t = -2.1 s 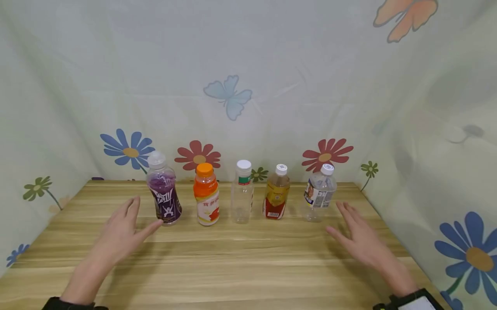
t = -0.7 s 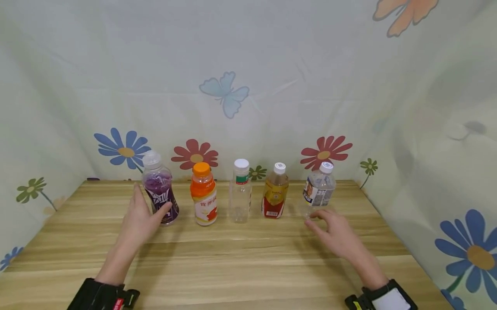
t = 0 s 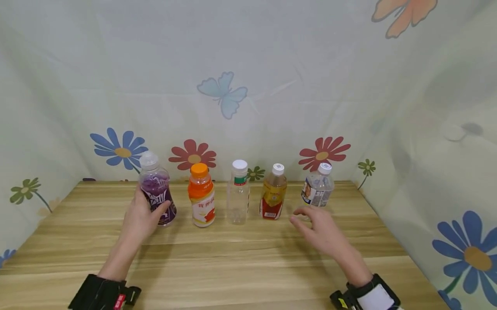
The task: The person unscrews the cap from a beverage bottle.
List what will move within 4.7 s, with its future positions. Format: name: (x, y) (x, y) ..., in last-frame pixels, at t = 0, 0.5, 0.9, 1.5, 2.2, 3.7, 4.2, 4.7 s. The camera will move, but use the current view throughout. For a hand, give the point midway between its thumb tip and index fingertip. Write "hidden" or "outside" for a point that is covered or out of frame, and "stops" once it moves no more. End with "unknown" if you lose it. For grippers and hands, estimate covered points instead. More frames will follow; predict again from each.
clear bottle with purple label: (157, 192) (157, 194) (160, 198) (169, 199) (192, 215) (217, 220) (219, 223) (222, 226)
translucent white bottle cap: (148, 159) (151, 160) (163, 167) (186, 172) (221, 196) (256, 204) (258, 207) (261, 210)
left hand: (163, 189) (161, 191) (165, 195) (174, 200) (194, 216) (221, 218) (223, 221) (226, 225)
right hand: (293, 213) (287, 214) (281, 212) (267, 213) (260, 211) (254, 203) (257, 199) (264, 209)

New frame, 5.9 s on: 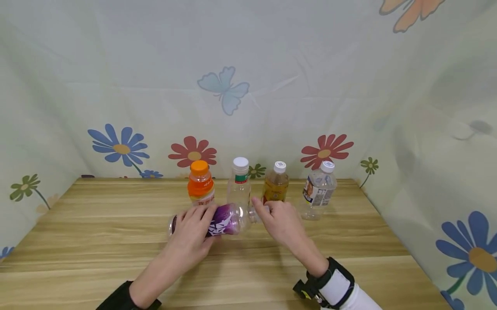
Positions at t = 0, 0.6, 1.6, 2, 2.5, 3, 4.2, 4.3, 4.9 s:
translucent white bottle cap: (263, 212) (265, 209) (262, 204) (259, 205) stops
right hand: (265, 210) (267, 207) (260, 205) (257, 204) (255, 205) (260, 196) (257, 201) (258, 201) (261, 196)

